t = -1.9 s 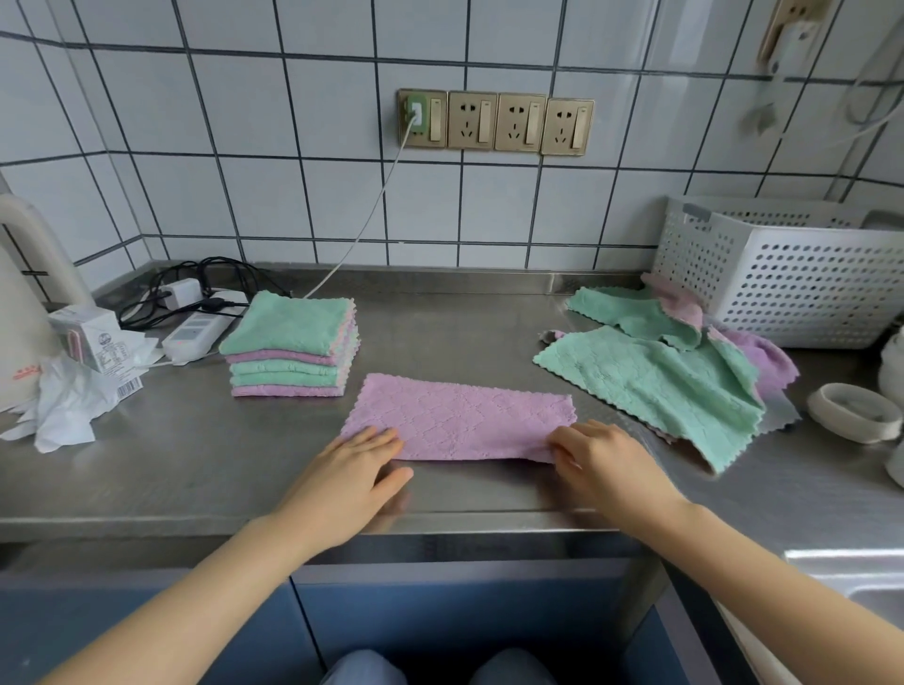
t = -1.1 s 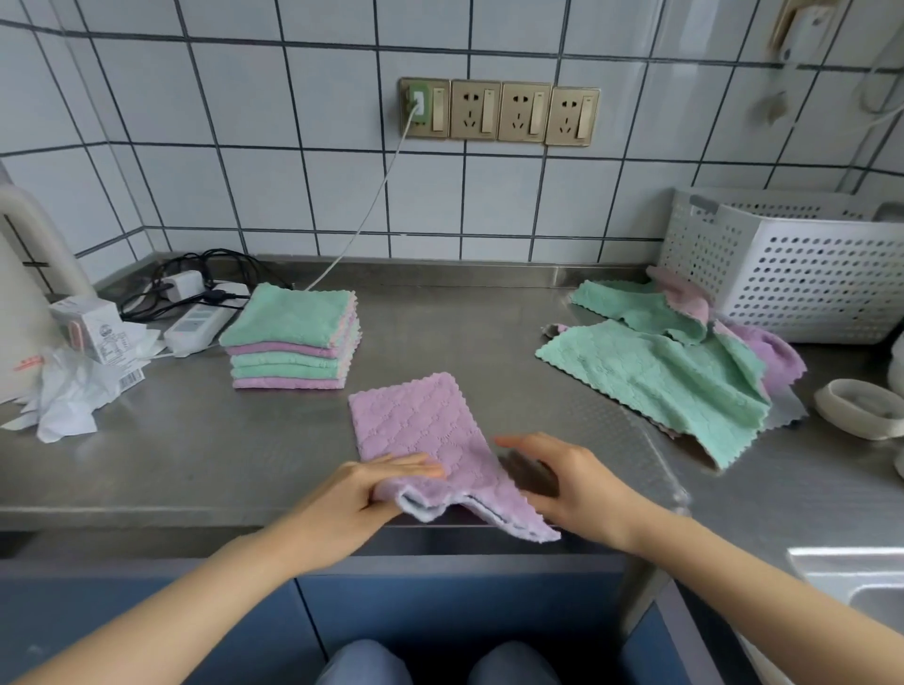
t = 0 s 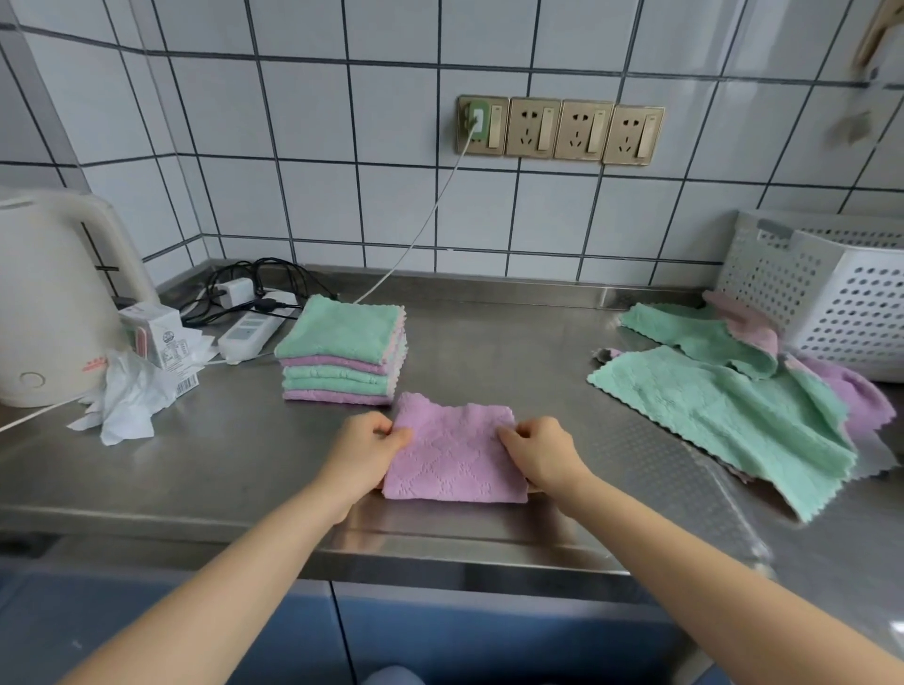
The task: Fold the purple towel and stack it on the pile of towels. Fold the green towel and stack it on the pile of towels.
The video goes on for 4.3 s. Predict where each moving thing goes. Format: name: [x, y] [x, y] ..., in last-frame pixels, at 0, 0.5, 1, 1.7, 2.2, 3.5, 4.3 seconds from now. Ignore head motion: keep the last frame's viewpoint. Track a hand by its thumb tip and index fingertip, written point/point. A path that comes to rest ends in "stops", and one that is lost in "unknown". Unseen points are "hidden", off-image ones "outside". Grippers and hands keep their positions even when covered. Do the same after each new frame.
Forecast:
purple towel with grey backing: [455, 452] [453, 452] [450, 455] [449, 423] [343, 309] [362, 316] [342, 318]
green towel with pink backing: [734, 412] [734, 412] [734, 412] [734, 412] [734, 412] [734, 412] [711, 410]
left hand: [406, 430]/[397, 447] [413, 442]/[414, 397] [434, 464]/[414, 411] [412, 415]/[396, 365] [312, 298]/[307, 271] [356, 314]/[369, 288] [714, 460]/[718, 429]
right hand: [505, 428]/[517, 456] [509, 436]/[512, 422] [472, 460]/[487, 415] [478, 441]/[497, 427] [380, 323]/[382, 320] [460, 359]/[464, 341] [816, 492]/[794, 476]

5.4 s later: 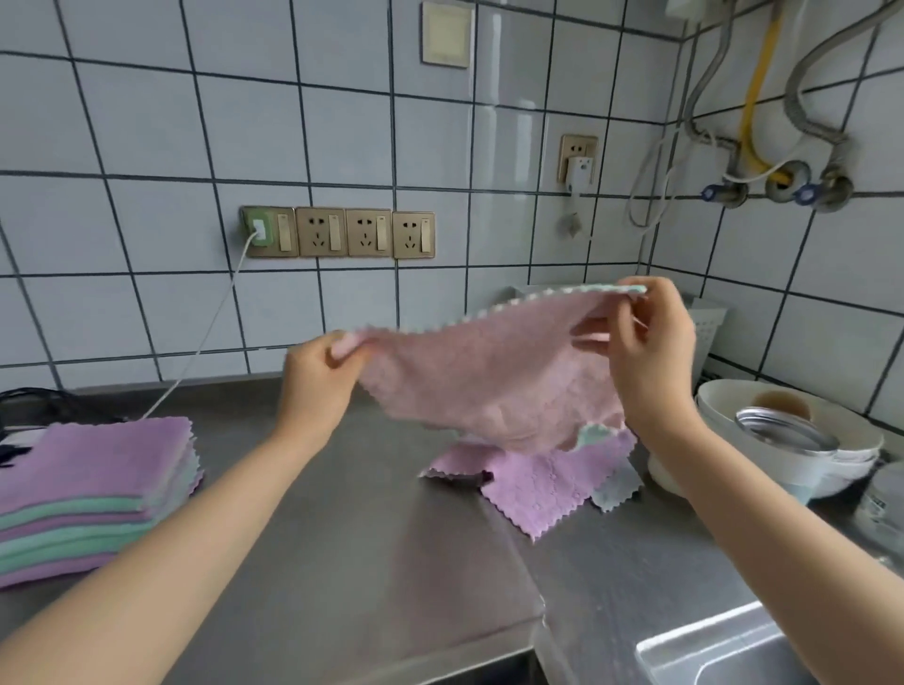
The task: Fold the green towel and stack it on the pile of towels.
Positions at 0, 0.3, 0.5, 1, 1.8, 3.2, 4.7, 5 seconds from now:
green towel with pink backing: [494, 370] [399, 420] [347, 528] [324, 518] [318, 520] [327, 577] [318, 567] [309, 570]
left hand: [371, 346]/[365, 365] [241, 285]/[250, 300] [223, 402]/[196, 433] [238, 444]/[222, 406] [297, 631]/[307, 558] [167, 566]/[139, 600] outside/[259, 620] [275, 673]/[284, 600]
right hand: [623, 296]/[614, 293] [559, 272]/[554, 289] [476, 375]/[477, 394] [406, 453]/[413, 424] [402, 570]/[393, 571] [413, 501]/[420, 521] [426, 604]/[398, 578] [408, 599]/[381, 587]

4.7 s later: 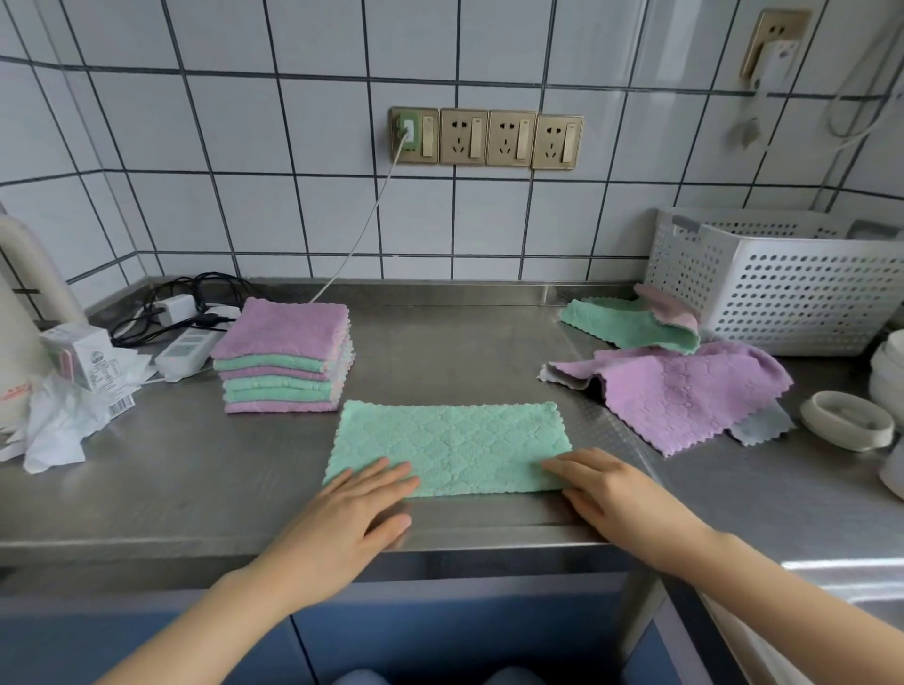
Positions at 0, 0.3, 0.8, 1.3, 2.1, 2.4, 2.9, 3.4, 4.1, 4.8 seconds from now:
green towel with pink backing: [449, 448] [443, 448] [454, 459] [430, 485] [411, 445] [418, 447] [421, 447] [420, 450] [380, 366] [294, 326]
left hand: [410, 512]/[425, 468] [445, 507]/[445, 457] [449, 495]/[475, 466] [373, 524]/[424, 493] [369, 440]/[343, 456] [376, 431]/[349, 448] [373, 426]/[351, 416] [376, 446]/[371, 411] [325, 354]/[324, 319] [244, 306]/[240, 296]
right hand: [567, 486]/[540, 460] [557, 476]/[532, 462] [546, 463]/[516, 457] [490, 512]/[444, 495] [453, 417]/[463, 423] [469, 424]/[469, 423] [485, 431]/[478, 414] [455, 452]/[471, 413] [407, 394]/[408, 396] [327, 333]/[322, 336]

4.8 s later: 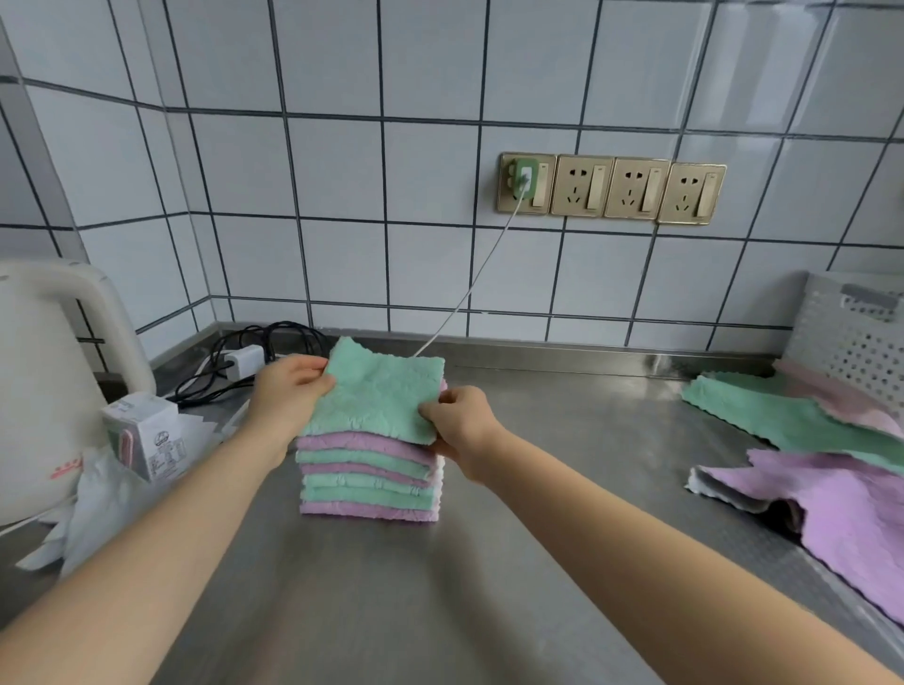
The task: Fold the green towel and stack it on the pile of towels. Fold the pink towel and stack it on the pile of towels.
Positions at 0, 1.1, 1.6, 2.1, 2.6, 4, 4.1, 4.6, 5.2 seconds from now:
pink towel with green backing: [798, 417] [798, 417] [807, 415] [806, 404] [788, 367] [589, 592] [587, 578] [591, 560] [595, 557]
left hand: [331, 376]/[326, 362] [644, 473]/[640, 467] [826, 477]/[812, 456] [819, 390]/[829, 383] [663, 333]/[674, 309] [484, 465]/[475, 475] [478, 440]/[480, 460] [611, 617]/[601, 545] [499, 661]/[558, 625]
right hand: [427, 416]/[419, 417] [811, 496]/[790, 487] outside outside/[899, 364] outside [747, 481]/[743, 497] [726, 462]/[718, 477] [690, 610]/[652, 582] outside/[721, 644]

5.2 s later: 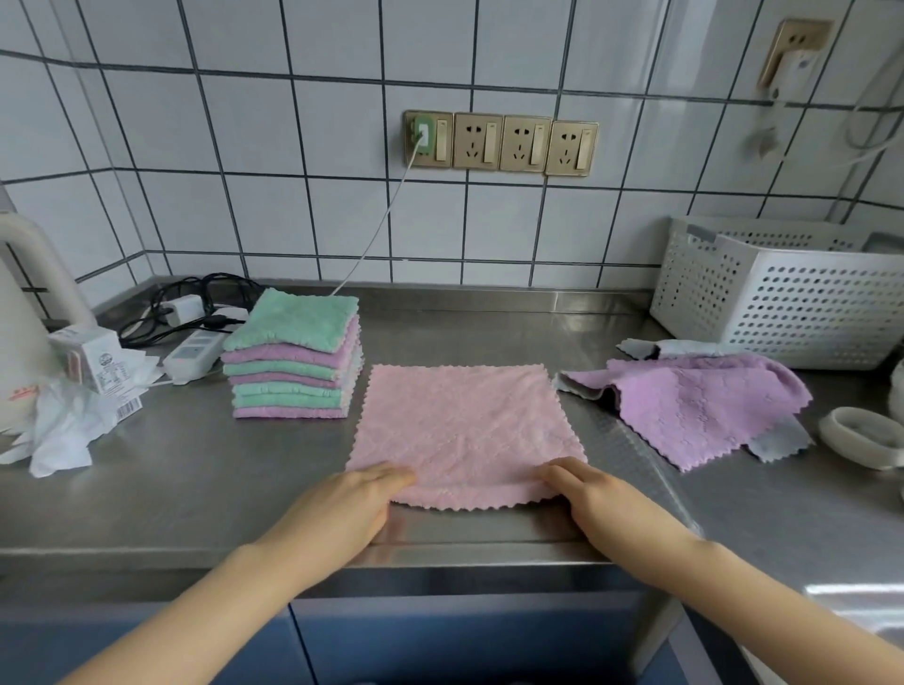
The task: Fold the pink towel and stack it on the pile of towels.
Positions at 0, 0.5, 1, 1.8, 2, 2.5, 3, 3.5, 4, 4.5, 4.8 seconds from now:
pink towel with green backing: [463, 431] [466, 437] [466, 455] [463, 436] [470, 435] [459, 430] [459, 435] [494, 472] [479, 495] [467, 441] [466, 441]
left hand: [376, 490]/[421, 467] [363, 489]/[384, 472] [342, 451]/[350, 440] [367, 393]/[354, 399] [363, 394]/[352, 398] [483, 493]/[480, 445] [456, 495]/[443, 446] [462, 508]/[489, 477] [405, 524]/[447, 497] [420, 431]/[406, 451] [413, 431]/[405, 441]
right hand: [576, 499]/[531, 469] [595, 496]/[568, 487] [601, 448]/[605, 466] [554, 401]/[559, 406] [557, 403]/[561, 415] [518, 472]/[491, 452] [576, 481]/[573, 479] [573, 465]/[541, 456] [532, 523]/[498, 507] [506, 418]/[518, 438] [512, 415]/[519, 433]

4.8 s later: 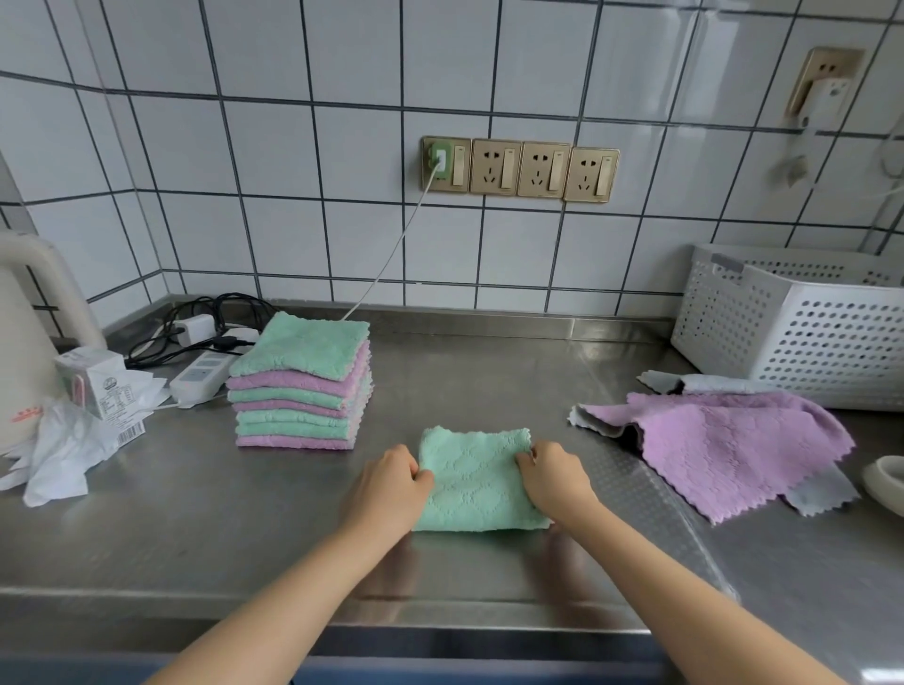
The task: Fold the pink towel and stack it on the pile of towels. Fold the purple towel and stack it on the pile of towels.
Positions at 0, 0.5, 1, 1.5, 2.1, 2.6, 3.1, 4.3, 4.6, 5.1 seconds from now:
pink towel with green backing: [477, 480] [477, 482] [473, 485] [423, 393] [304, 335] [299, 338] [314, 333] [297, 335] stops
purple towel with grey backing: [737, 445] [737, 445] [737, 445] [737, 445] [737, 445] [737, 445] [737, 445] [652, 446] [652, 433] [505, 432]
left hand: [422, 468]/[412, 479] [445, 481]/[459, 446] [439, 489]/[430, 443] [380, 384]/[390, 353] [281, 332]/[267, 308] [267, 341]/[278, 322] [304, 339]/[318, 321] [609, 404]/[606, 421] [539, 364]/[527, 354] [410, 287]/[418, 295]
right hand: [526, 453]/[533, 473] [521, 444]/[533, 438] [525, 491]/[517, 451] [463, 417]/[463, 362] [333, 331]/[342, 315] [330, 347]/[337, 322] [424, 391]/[421, 379] [780, 370]/[780, 376] [893, 255]/[876, 273] [720, 278]/[699, 288]

